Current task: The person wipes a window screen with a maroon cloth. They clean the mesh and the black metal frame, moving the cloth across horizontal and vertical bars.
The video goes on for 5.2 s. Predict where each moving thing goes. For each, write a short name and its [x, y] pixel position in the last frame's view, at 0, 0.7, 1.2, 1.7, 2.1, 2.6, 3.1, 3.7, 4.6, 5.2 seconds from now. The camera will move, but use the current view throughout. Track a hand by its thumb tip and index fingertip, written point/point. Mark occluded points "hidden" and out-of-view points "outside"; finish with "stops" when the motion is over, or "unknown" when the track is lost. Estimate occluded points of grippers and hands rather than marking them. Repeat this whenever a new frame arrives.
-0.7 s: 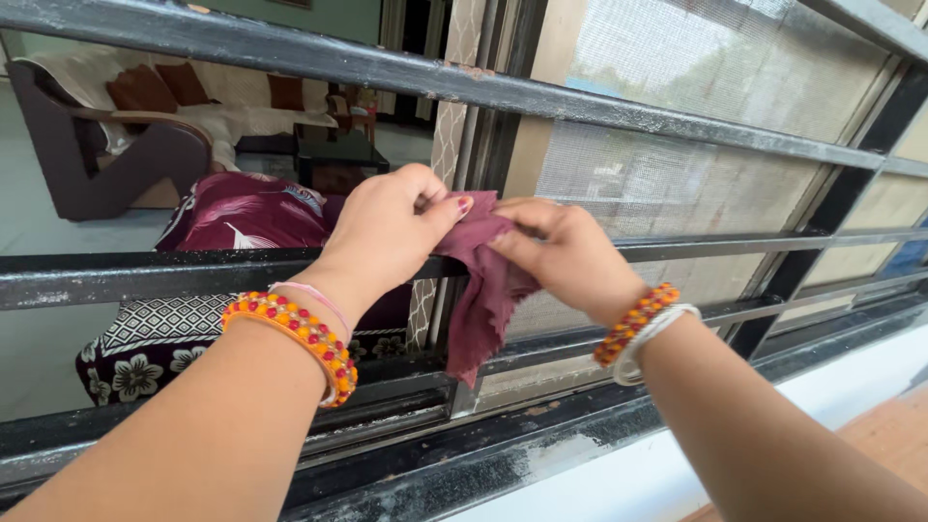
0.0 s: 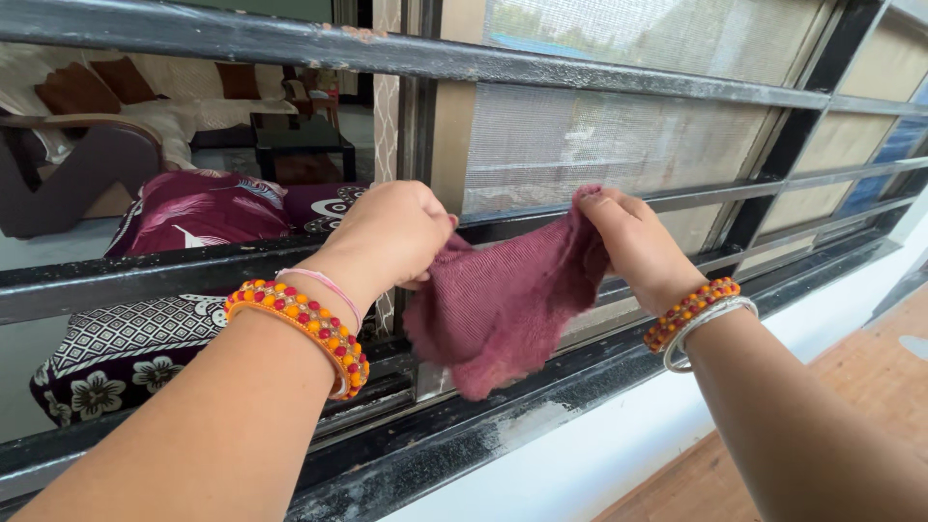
maroon cloth: [505, 297] [475, 256] [401, 252] [229, 273] [108, 280] [6, 233] [33, 264] outside outside outside
left hand: [450, 222]/[438, 249] [442, 245]/[428, 206] [209, 221]/[207, 225] [71, 218]/[64, 252] outside outside outside outside outside outside
right hand: [586, 195]/[567, 214] [482, 214]/[497, 160] [392, 283]/[427, 235] [211, 312]/[278, 247] [76, 311]/[132, 230] outside/[29, 215] [110, 269]/[34, 247] outside outside outside

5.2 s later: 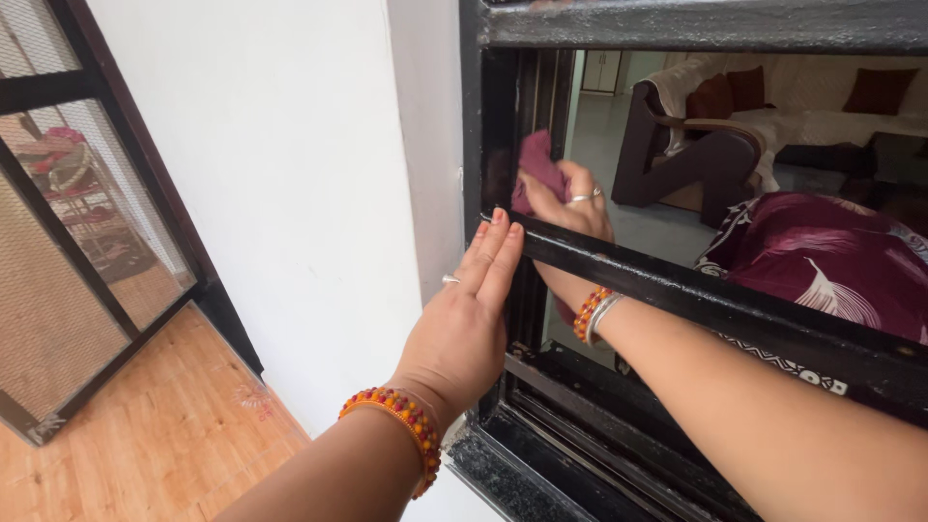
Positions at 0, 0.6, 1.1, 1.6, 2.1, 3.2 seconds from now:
maroon cloth: [538, 174] [548, 235] [546, 212] [547, 240] [542, 199] [527, 329]
left hand: [486, 307]/[516, 221] [494, 275]/[494, 233] [510, 290]/[506, 254] [509, 282]/[500, 247] [516, 286]/[511, 253] [465, 417]/[501, 379]
right hand: [536, 217]/[523, 176] [548, 260]/[547, 232] [532, 225]/[545, 192] [536, 260]/[554, 228] [534, 222]/[535, 193] [534, 338]/[516, 317]

